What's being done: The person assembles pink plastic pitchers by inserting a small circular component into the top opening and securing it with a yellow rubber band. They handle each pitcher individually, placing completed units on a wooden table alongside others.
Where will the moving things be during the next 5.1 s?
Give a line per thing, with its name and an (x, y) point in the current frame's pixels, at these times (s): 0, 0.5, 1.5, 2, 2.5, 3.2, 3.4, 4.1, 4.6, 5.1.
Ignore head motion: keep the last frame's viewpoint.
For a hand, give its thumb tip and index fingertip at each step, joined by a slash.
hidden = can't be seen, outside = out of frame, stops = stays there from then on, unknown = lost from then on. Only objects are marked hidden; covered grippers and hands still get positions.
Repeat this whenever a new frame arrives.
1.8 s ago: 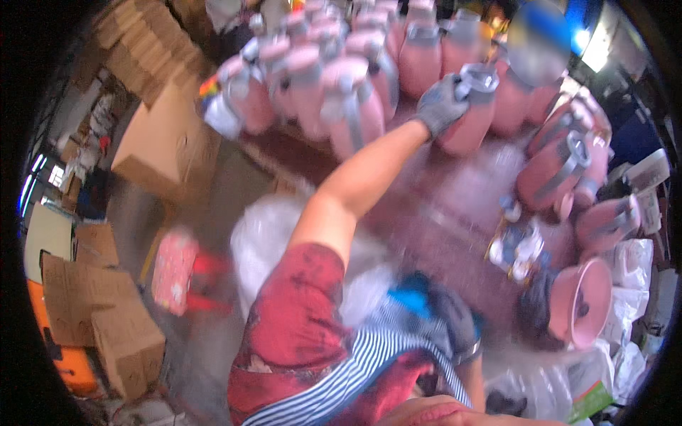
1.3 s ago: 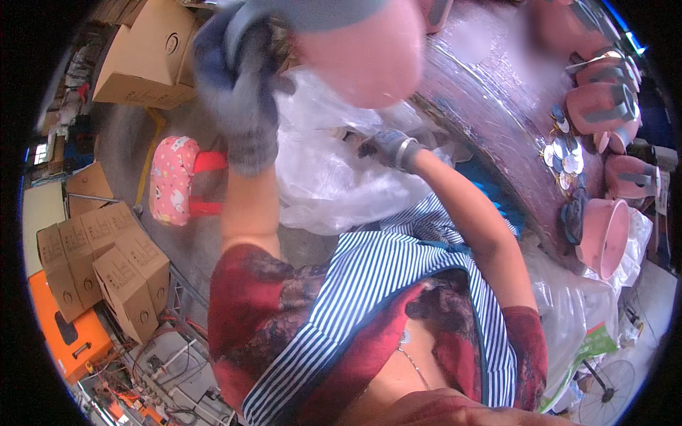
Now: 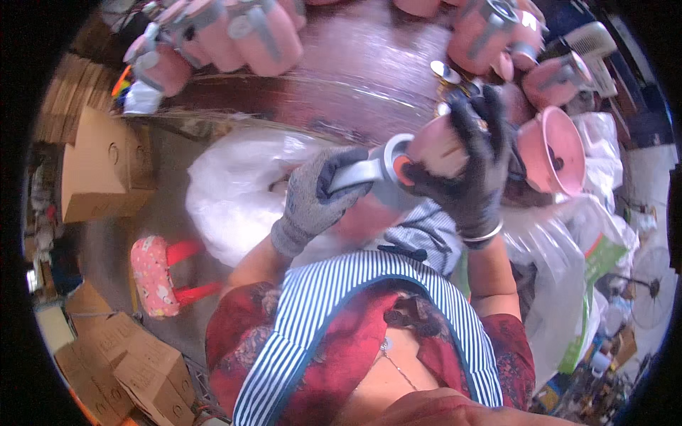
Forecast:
pink pitcher with gray handle: (373, 197) (402, 194) (402, 194) (394, 196) (402, 194) (413, 196) (426, 211) (421, 198) (403, 175) (405, 176)
pink pitcher lid: (437, 147) (465, 167) (463, 180) (453, 178) (458, 186) (486, 197) (478, 222) (457, 151) (413, 118) (414, 119)
round tag with yellow band: hidden hidden hidden hidden hidden hidden hidden hidden (444, 175) (482, 142)
blue round tag with yellow band: hidden hidden hidden hidden hidden hidden hidden (463, 119) (444, 140) (444, 140)
left hand: (361, 188)/(352, 152) (396, 196)/(400, 157) (405, 197)/(413, 160) (402, 187)/(408, 152) (404, 189)/(400, 165) (440, 221)/(439, 197) (426, 216)/(427, 191) (447, 206)/(446, 185) (392, 170)/(404, 161) (393, 171)/(399, 154)
right hand: (414, 170)/(459, 104) (457, 224)/(485, 168) (447, 213)/(475, 145) (452, 227)/(438, 166) (443, 216)/(444, 139) (486, 172)/(483, 147) (481, 232)/(487, 180) (470, 130)/(459, 118) (451, 189)/(447, 173) (492, 145)/(486, 136)

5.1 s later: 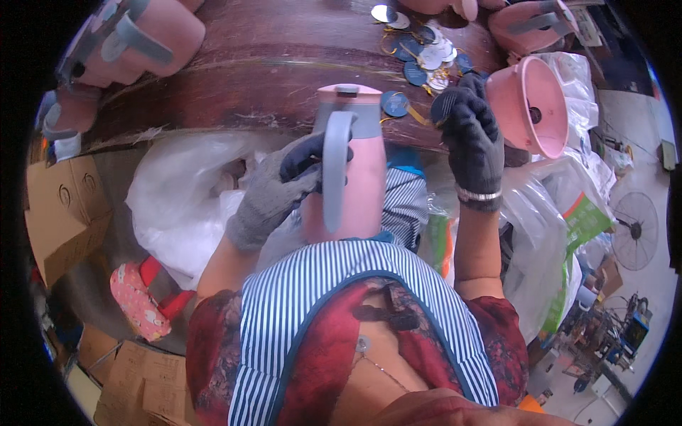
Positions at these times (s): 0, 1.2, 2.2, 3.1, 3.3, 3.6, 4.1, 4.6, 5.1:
pink pitcher with gray handle: (346, 168) (346, 166) (346, 186) (342, 177) (322, 175) (284, 140) (295, 160) (324, 165) (336, 162)
round tag with yellow band: (444, 108) (367, 130) hidden hidden hidden hidden hidden hidden hidden
gray round pitcher base: hidden hidden hidden hidden hidden hidden (415, 198) (417, 192) (444, 185)
left hand: (330, 169)/(336, 138) (287, 118)/(318, 96) (343, 99)/(390, 81) (363, 138)/(383, 109) (333, 127)/(345, 100) (240, 106)/(238, 93) (209, 160)/(221, 157) (251, 146)/(257, 146) (266, 139)/(268, 135)
right hand: (459, 112)/(449, 99) (388, 123)/(389, 93) (352, 138)/(366, 87) (476, 216)/(480, 207) (477, 234)/(487, 226) (490, 245)/(499, 236) (396, 214)/(416, 191) (408, 191)/(424, 163) (432, 221)/(448, 177)

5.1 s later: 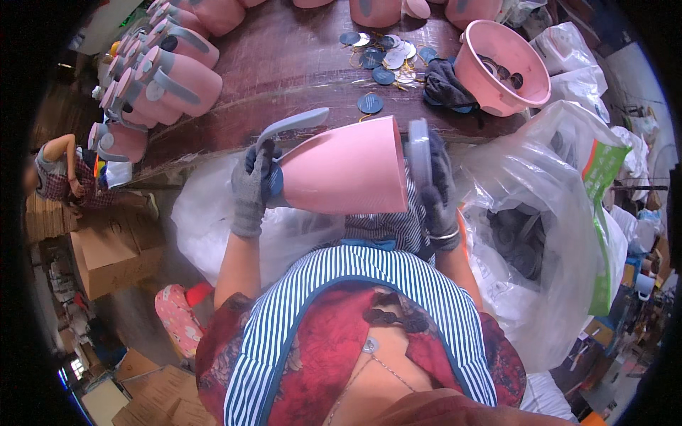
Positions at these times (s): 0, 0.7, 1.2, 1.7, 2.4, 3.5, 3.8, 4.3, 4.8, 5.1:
pink pitcher with gray handle: (339, 168) (346, 166) (340, 182) (273, 60) (182, 89) stops
pink pitcher lid: hidden hidden hidden (205, 9) (146, 66) stops
gray round pitcher base: (419, 155) (440, 161) (399, 197) hidden hidden hidden hidden hidden hidden hidden
pink pitcher with gray handle: hidden hidden hidden (194, 4) outside (265, 119) (238, 134) (261, 114) (239, 194) (201, 215)
gray round pitcher base: hidden hidden hidden hidden hidden (507, 227) (405, 182) (418, 168) (330, 121) (313, 163)
left hand: (267, 147)/(273, 148) (239, 138)/(247, 136) (272, 125)/(283, 130) (268, 45)/(276, 28) outside (243, 133)/(235, 124) (300, 135)/(271, 101) (330, 76)/(331, 60) (174, 186)/(187, 174) (185, 160)/(201, 163)
right hand: (415, 191)/(423, 149) (418, 229)/(413, 145) (399, 245)/(384, 133) (426, 139)/(407, 120) (400, 140)/(387, 135) (497, 185)/(506, 173) (403, 200)/(403, 177) (407, 183)/(415, 148) (344, 186)/(348, 82) (311, 198)/(292, 127)

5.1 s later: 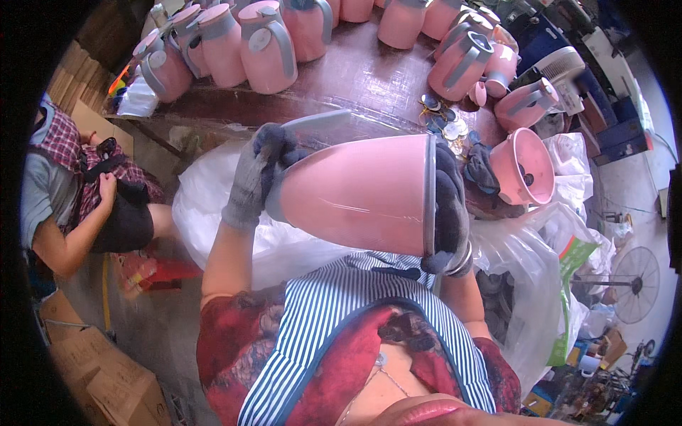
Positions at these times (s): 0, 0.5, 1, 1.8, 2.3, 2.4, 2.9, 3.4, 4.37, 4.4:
pink pitcher with gray handle: (354, 194) (390, 211) (405, 218) (402, 214) (417, 227) (425, 228) (435, 235) (444, 223) (446, 232) (431, 233)
pink pitcher lid: hidden hidden hidden (285, 191) (399, 187) (408, 187) (410, 215) (423, 185) (417, 207) (395, 204)
left hand: (274, 128)/(284, 140) (387, 263)/(407, 248) (294, 194)/(289, 185) (289, 193)/(287, 177) (404, 211)/(431, 167) (413, 212)/(442, 174) (404, 235)/(445, 216) (421, 217)/(435, 187) (371, 222)/(399, 230) (367, 217)/(393, 225)
right hand: (411, 220)/(428, 162) (425, 229)/(430, 203) (465, 237)/(462, 224) (452, 237)/(455, 223) (430, 239)/(430, 228) (432, 242)/(433, 231) (434, 238)/(434, 233) (433, 236)/(432, 224) (431, 249)/(433, 242) (430, 250)/(432, 243)

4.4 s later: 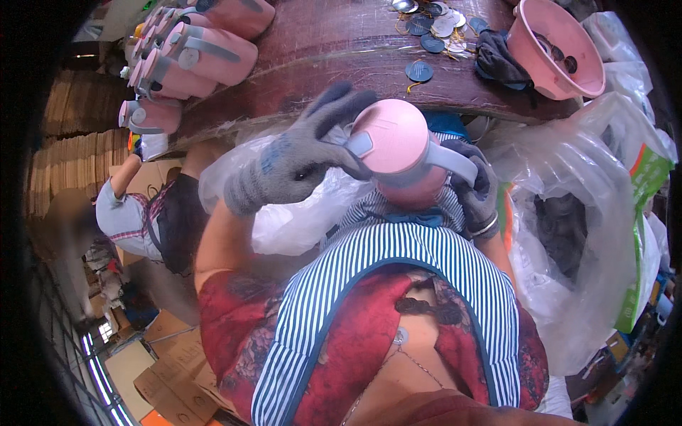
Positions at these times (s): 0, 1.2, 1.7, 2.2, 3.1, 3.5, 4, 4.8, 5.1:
pink pitcher with gray handle: (408, 170) (406, 157) (400, 155) (388, 149) (376, 139) (358, 135) (353, 127) (357, 128) (364, 125)
pink pitcher lid: (390, 136) (386, 112) (394, 102) (374, 88) (348, 75) (327, 70) (321, 69) (326, 72) (339, 61)
round tag with yellow band: hidden hidden hidden hidden hidden hidden hidden (329, 106) (336, 86)
left hand: (328, 171)/(362, 171) (404, 123)/(385, 62) (387, 135)/(437, 88) (389, 85)/(401, 80) (391, 138)/(384, 103) (348, 113)/(343, 102) (360, 133)/(356, 95) (316, 99)/(323, 84) (283, 80)/(295, 58)
right hand: (450, 181)/(452, 171) (436, 171)/(438, 145) (442, 155)/(437, 142) (434, 138)/(425, 117) (410, 127)/(406, 106) (393, 115)/(398, 86) (375, 101)/(373, 68) (373, 125)/(381, 96) (418, 96)/(415, 86)

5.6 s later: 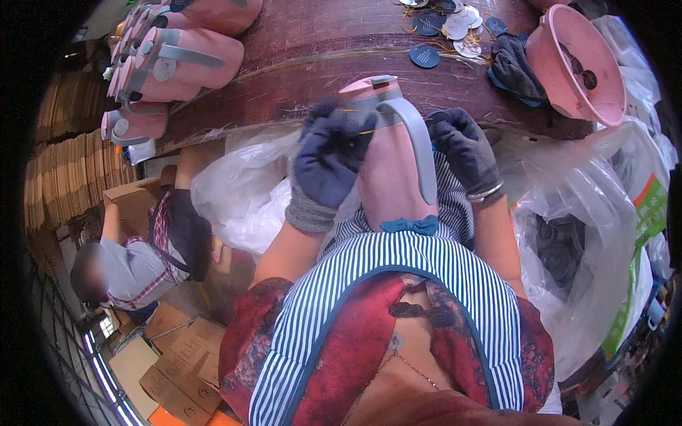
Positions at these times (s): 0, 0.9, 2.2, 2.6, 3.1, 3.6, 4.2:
pink pitcher with gray handle: (392, 158) (385, 158) (275, 24) (227, 1) stops
pink pitcher lid: (369, 87) hidden outside outside outside stops
round tag with yellow band: (357, 122) (394, 79) hidden hidden hidden hidden hidden
pink pitcher with gray handle: hidden hidden hidden hidden hidden outside (345, 81)
left hand: (328, 128)/(336, 101) (390, 83)/(385, 37) (341, 50)/(337, 20) (246, 24)/(245, 6) outside (285, 7)/outside (384, 29)/outside
right hand: (437, 135)/(431, 119) (441, 112)/(445, 92) (322, 102)/(316, 65) (417, 142)/(417, 115) (504, 207)/(517, 187) (541, 200)/(553, 197) (560, 248)/(582, 235)

